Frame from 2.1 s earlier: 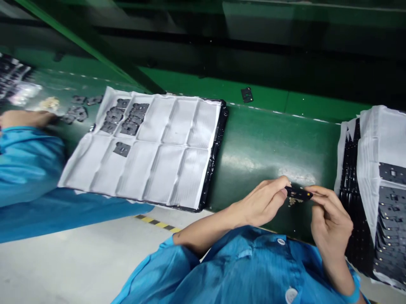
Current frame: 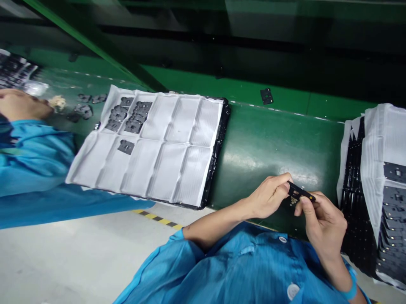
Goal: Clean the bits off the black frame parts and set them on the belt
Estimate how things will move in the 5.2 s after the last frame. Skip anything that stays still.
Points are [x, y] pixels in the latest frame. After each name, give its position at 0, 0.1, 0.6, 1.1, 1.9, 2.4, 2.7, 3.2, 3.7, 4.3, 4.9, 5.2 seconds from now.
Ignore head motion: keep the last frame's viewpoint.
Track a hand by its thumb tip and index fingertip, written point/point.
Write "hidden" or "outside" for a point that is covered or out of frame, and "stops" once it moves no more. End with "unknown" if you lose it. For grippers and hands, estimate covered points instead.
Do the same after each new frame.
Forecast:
left hand: [288, 183]/[287, 195] [288, 184]/[287, 194] [288, 188]/[287, 196] [289, 183]/[286, 194] [285, 192]/[289, 194] [289, 183]/[291, 187] [292, 183]/[291, 190] [290, 183]/[297, 189] [298, 184]/[300, 190] [297, 182]/[298, 189] [298, 186]/[295, 198] [295, 191]/[298, 201]
right hand: [302, 198]/[297, 203] [302, 198]/[297, 204] [303, 196]/[299, 205] [301, 197]/[297, 204] [303, 196]/[300, 204] [305, 196]/[304, 198] [305, 197]/[303, 200] [305, 196]/[304, 199] [306, 195]/[306, 198] [305, 196]/[303, 200] [309, 199]/[303, 196] [312, 196]/[304, 202]

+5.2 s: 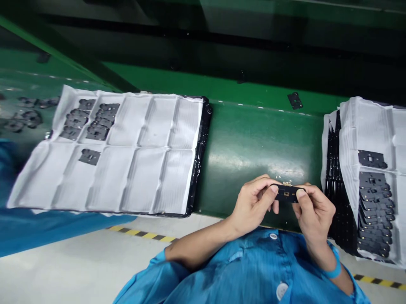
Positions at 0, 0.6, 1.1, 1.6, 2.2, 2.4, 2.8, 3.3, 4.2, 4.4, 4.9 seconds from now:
black plastic frame plate: [287, 193] [284, 195] [283, 195] [281, 199] [285, 198] [282, 198] [286, 196] [373, 138] [384, 149] [383, 148] [388, 147]
left hand: [281, 185]/[285, 195] [281, 189]/[281, 197] [277, 187]/[274, 197] [274, 190]/[277, 199] [280, 190]/[279, 199] [279, 187]/[277, 197] [289, 195]/[278, 196] [392, 138]/[394, 128] [356, 149]/[356, 156] [361, 154]/[352, 157] [365, 143]/[363, 151]
right hand: [297, 188]/[291, 195] [294, 191]/[287, 190] [290, 193]/[287, 196] [290, 196]/[282, 195] [293, 194]/[286, 192] [291, 195]/[283, 195] [295, 190]/[283, 194] [289, 201]/[279, 205] [283, 202]/[274, 206] stops

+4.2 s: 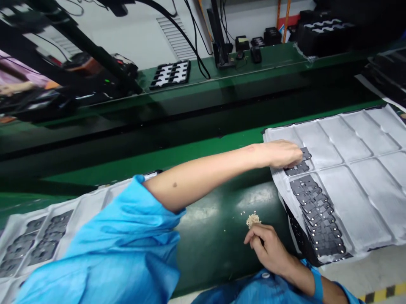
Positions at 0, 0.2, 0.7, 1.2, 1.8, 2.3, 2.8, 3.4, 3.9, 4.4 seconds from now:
black plastic frame plate: [301, 156] [301, 155] [300, 155] [299, 154] [297, 155] [295, 166] stops
black plastic frame plate: hidden hidden hidden hidden hidden hidden hidden hidden [240, 157] [247, 216]
left hand: [286, 163]/[286, 170] [292, 164]/[285, 171] [286, 157]/[287, 164] [278, 158]/[277, 162] [295, 159]/[289, 157] [283, 150]/[278, 148] [217, 145]/[212, 140] unknown
right hand: [254, 237]/[246, 247] [255, 237]/[246, 248] [255, 237]/[247, 248] [253, 238]/[246, 248] [254, 237]/[246, 246] [252, 238]/[245, 246] [255, 235]/[249, 247] [256, 234]/[251, 247] [262, 232]/[254, 233] [246, 223]/[251, 222]

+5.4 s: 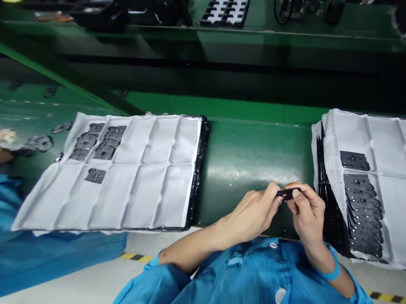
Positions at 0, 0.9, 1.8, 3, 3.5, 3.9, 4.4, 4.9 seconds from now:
black plastic frame plate: [289, 194] [289, 196] [286, 194] [279, 192] stops
left hand: [278, 198]/[277, 202] [279, 199]/[276, 204] [276, 197]/[273, 202] [268, 185]/[268, 199] stops
right hand: [293, 189]/[285, 191] [293, 191]/[284, 192] [291, 191]/[281, 194] [282, 197]/[277, 211] [281, 198]/[276, 213] [282, 197]/[275, 211] [280, 199]/[273, 212] [279, 199]/[273, 213]

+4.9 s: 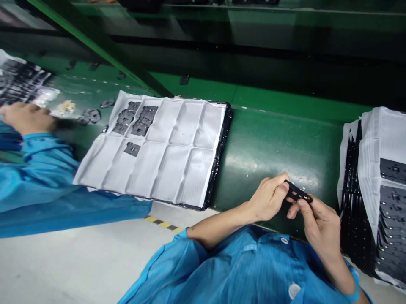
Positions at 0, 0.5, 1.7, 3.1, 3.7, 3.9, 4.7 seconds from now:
left hand: [287, 183]/[284, 195] [287, 183]/[285, 194] [289, 188]/[287, 198] [285, 181]/[282, 195] [284, 180]/[282, 194] [281, 180]/[281, 197] [287, 188]/[284, 207]
right hand: [299, 199]/[290, 212] [299, 199]/[289, 211] [304, 196]/[295, 205] [301, 198]/[293, 189] [298, 201]/[295, 181] [297, 201]/[293, 184] [306, 194]/[299, 195]

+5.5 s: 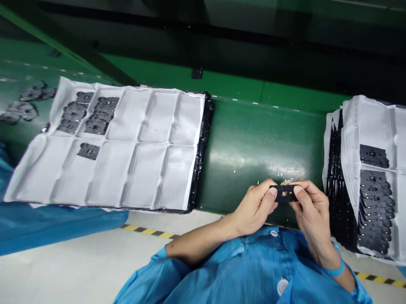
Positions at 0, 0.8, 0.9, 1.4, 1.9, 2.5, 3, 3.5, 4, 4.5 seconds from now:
black plastic frame plate: [285, 193] [285, 194] [285, 195] [282, 195] [342, 137] [372, 145] [373, 148] stops
black plastic frame plate: [197, 73] [197, 73] [197, 73] [197, 73] [197, 73] [197, 73] [197, 73] [224, 66] [248, 59] [251, 176]
left hand: [278, 188]/[274, 201] [278, 189]/[277, 202] [278, 190]/[276, 202] [275, 186]/[272, 197] [352, 128]/[344, 132] [377, 155]/[381, 146] [370, 161]/[381, 147] [251, 72]/[239, 65] [243, 83]/[240, 80] [252, 173]/[250, 159]
right hand: [295, 185]/[287, 189] [294, 185]/[290, 190] [294, 185]/[290, 191] [292, 190]/[289, 194] [286, 197]/[281, 203] [282, 196]/[277, 203] [282, 195]/[277, 203] [284, 196]/[278, 205] [298, 192]/[295, 181] [297, 188]/[302, 168]

